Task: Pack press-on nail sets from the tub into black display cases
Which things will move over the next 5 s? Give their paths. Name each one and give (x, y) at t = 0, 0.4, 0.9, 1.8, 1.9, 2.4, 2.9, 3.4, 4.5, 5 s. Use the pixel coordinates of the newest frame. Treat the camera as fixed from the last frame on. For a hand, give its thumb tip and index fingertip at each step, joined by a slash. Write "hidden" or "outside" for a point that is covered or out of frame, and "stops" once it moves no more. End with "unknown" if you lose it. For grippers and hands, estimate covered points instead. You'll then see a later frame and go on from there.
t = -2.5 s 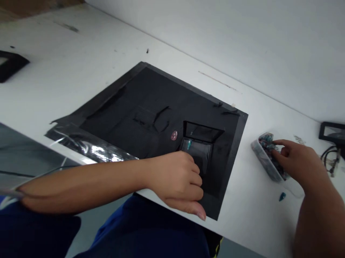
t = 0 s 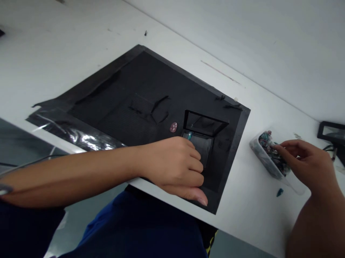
blue press-on nail with white pattern: (275, 146) (308, 148) (220, 184) (216, 199) (217, 200) (222, 205) (208, 228) (208, 206) (210, 180) hidden
left hand: (204, 206)/(187, 183) (205, 201)/(188, 180) (212, 204)/(220, 167) (205, 215)/(213, 190) (207, 215)/(211, 195) (208, 220)/(207, 199) (203, 230)/(201, 227) (204, 203)/(207, 199) (197, 214)/(203, 203) (136, 204)/(177, 159)
right hand: (273, 149)/(280, 149) (308, 154)/(302, 150) (225, 187)/(221, 191) (214, 207)/(217, 210) (217, 209)/(218, 208) (225, 206)/(217, 214) (212, 227)/(210, 220) (204, 202)/(208, 199) (209, 189)/(206, 169) (201, 152)/(202, 141)

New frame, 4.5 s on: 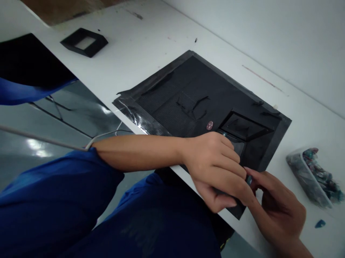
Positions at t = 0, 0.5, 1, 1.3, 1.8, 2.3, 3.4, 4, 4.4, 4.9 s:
blue press-on nail with white pattern: (250, 181) hidden hidden hidden hidden hidden hidden hidden (234, 137) (234, 137)
gray-teal press-on nail: hidden hidden hidden hidden hidden hidden hidden hidden (310, 158) outside
left hand: (238, 208)/(241, 200) (216, 177)/(221, 153) (250, 170)/(235, 147) (246, 145)/(235, 139) (247, 148)/(231, 144) (245, 152)/(229, 150) (245, 166)/(230, 162) (244, 171)/(230, 166) (243, 172)/(229, 167) (242, 173)/(229, 168)
right hand: (241, 190)/(246, 170) (235, 153)/(236, 142) (234, 147)/(235, 142) (235, 146)/(238, 141) outside (313, 162)/(321, 164) (302, 155)/(302, 154) (336, 166)/(338, 163) (307, 163)/(308, 159) outside

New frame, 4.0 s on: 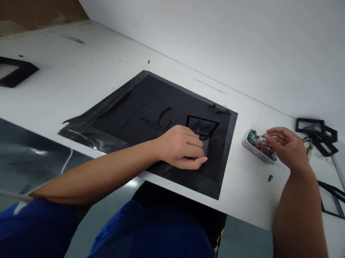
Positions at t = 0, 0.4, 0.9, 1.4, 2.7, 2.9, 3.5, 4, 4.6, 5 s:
gray-teal press-on nail: hidden (254, 136) (267, 135) (252, 152) (268, 129) (264, 137) (211, 158) (208, 156) (201, 161) (202, 147)
left hand: (205, 157)/(196, 159) (205, 159)/(197, 160) (205, 160)/(197, 160) (206, 159)/(197, 159) (206, 164)/(195, 162) (208, 160)/(199, 158) (211, 165)/(217, 158) (211, 164)/(216, 160) (213, 165)/(207, 166) (176, 102)/(179, 140)
right hand: (264, 136)/(267, 134) (253, 140)/(254, 138) (271, 135)/(269, 133) (256, 150)/(256, 146) (270, 133)/(272, 133) (267, 139)/(264, 140) (220, 160)/(218, 160) (215, 166)/(216, 166) (213, 169)/(210, 153) (206, 152)/(207, 143)

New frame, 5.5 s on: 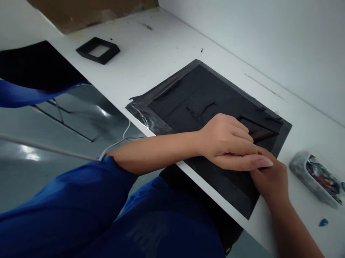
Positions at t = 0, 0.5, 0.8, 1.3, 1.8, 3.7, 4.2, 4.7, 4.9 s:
teal pointed press-on nail: hidden hidden hidden hidden (337, 183) outside (333, 180) hidden hidden
left hand: (265, 164)/(245, 161) (262, 152)/(241, 146) (262, 147)/(234, 143) (259, 175)/(251, 165) (259, 165)/(251, 163) (260, 160)/(252, 160) (252, 161)/(247, 161) (249, 163)/(245, 163) (250, 162)/(246, 164)
right hand: (247, 155)/(247, 148) (241, 156)/(240, 150) (241, 158)/(238, 148) (299, 174)/(290, 167) (340, 188)/(344, 187) outside (329, 185)/(326, 176) (321, 186)/(321, 183) (329, 188)/(329, 185)

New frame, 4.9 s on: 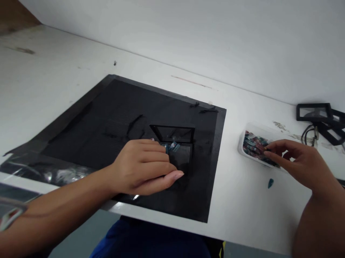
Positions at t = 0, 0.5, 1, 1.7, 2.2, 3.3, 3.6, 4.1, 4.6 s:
dark teal glossy press-on nail: (265, 150) (285, 164) (230, 183) (185, 150) (184, 156) (178, 157) (178, 156) (179, 152) (183, 154)
left hand: (177, 172)/(173, 175) (178, 173)/(172, 176) (175, 169)/(166, 173) (168, 179)/(166, 172) (166, 149)/(173, 144) (170, 155)/(175, 146) (171, 155)/(176, 145) (171, 154)/(173, 146) (174, 157)/(175, 145)
right hand: (265, 154)/(269, 150) (289, 161)/(292, 160) (231, 184)/(240, 175) (189, 157)/(184, 146) (189, 156)/(187, 145) (182, 163)/(183, 153) (182, 161)/(183, 153) (184, 156)/(181, 146) (193, 159)/(181, 152)

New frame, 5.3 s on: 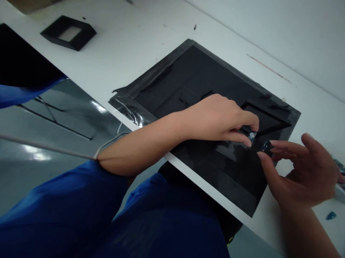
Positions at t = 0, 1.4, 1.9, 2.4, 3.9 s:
dark teal glossy press-on nail: (266, 147) (243, 138) (246, 136) stops
left hand: (249, 142)/(250, 130) (240, 130)/(222, 131) (250, 145)/(228, 142) (254, 164)/(223, 157) (247, 168)/(225, 159)
right hand: (256, 157)/(308, 134) (251, 142)/(253, 134) unknown

